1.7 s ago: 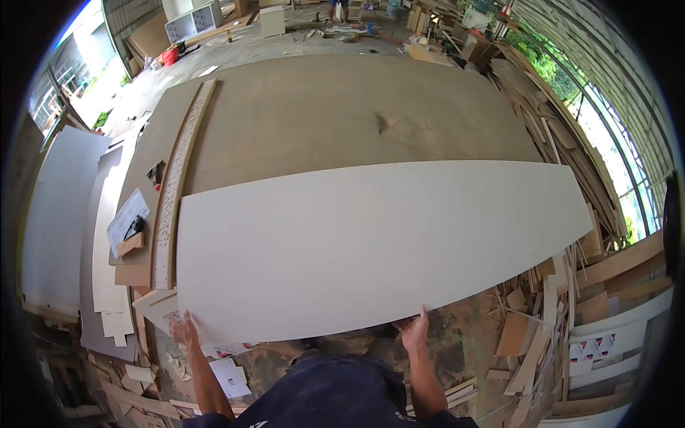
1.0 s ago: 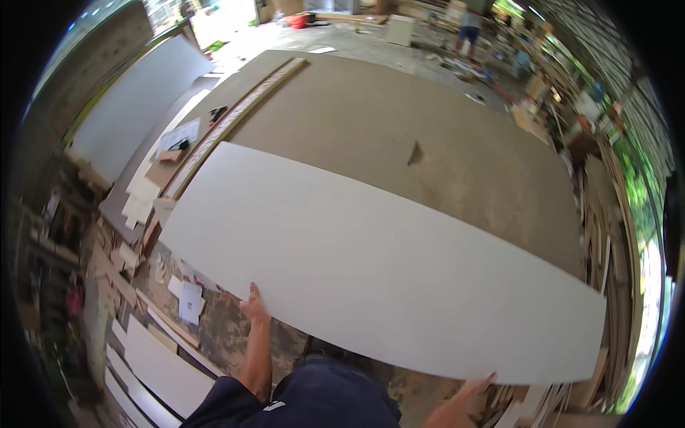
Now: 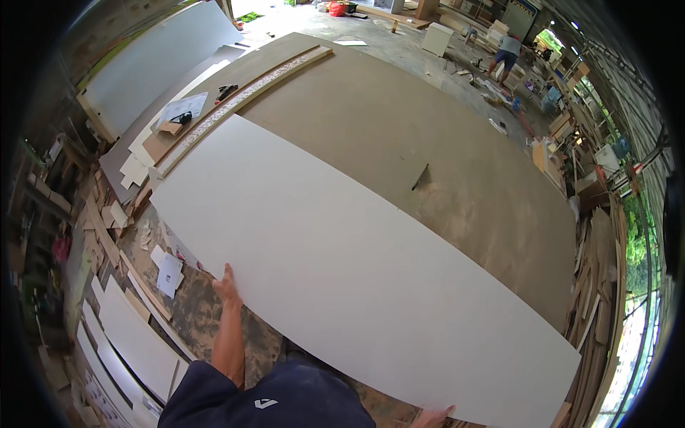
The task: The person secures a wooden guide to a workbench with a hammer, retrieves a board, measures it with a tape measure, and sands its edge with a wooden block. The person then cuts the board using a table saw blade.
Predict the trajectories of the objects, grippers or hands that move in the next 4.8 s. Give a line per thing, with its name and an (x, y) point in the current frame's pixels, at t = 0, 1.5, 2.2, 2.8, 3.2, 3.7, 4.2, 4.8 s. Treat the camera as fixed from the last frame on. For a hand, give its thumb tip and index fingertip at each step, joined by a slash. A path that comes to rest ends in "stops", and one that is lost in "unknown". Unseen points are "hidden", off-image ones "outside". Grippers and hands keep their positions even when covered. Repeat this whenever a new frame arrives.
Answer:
large white board: (342, 273) (383, 270) (444, 312) (431, 314) (425, 303) (352, 263) (339, 252) (352, 254)
left hand: (227, 263)/(229, 263) (242, 240)/(249, 247) (359, 329)/(344, 307) (377, 339)/(362, 319) (323, 332)/(325, 306) (242, 267)/(269, 239) (238, 265)/(266, 226) (231, 262)/(263, 225)

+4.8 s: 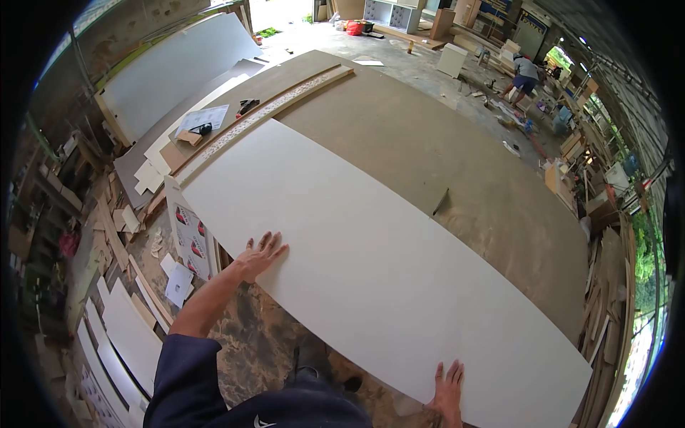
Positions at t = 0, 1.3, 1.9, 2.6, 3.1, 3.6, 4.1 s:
large white board: (375, 278) (390, 265) (395, 265) (398, 262) (406, 251) (406, 250) (415, 245)
left hand: (249, 280)/(284, 244) (258, 264)/(297, 230) (263, 264)/(299, 227) (265, 255)/(304, 221) (268, 253)/(308, 218) (273, 246)/(313, 214) (279, 240)/(318, 207)

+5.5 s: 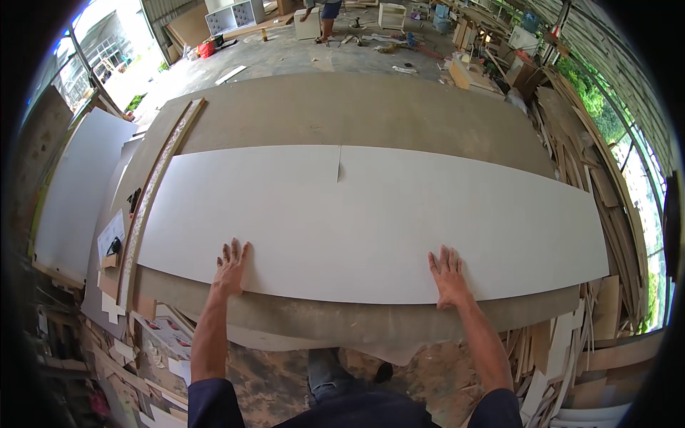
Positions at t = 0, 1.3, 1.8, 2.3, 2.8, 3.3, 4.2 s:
large white board: (342, 223) (341, 201) (341, 192) (341, 182) (342, 175) (343, 166) (342, 158)
left hand: (235, 292)/(245, 243) (237, 267)/(251, 219) (238, 260)/(252, 212) (239, 251)/(253, 204) (241, 243)/(255, 195) (242, 232)/(257, 187) (244, 220)/(260, 177)

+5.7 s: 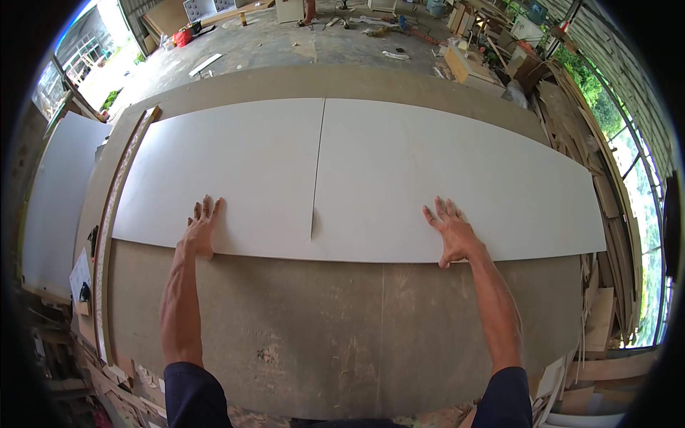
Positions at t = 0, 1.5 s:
large white board: (319, 174) (236, 132)
left hand: (205, 254)/(218, 198) (214, 202)/(233, 150)
right hand: (447, 264)/(425, 206) (455, 249)/(444, 203)

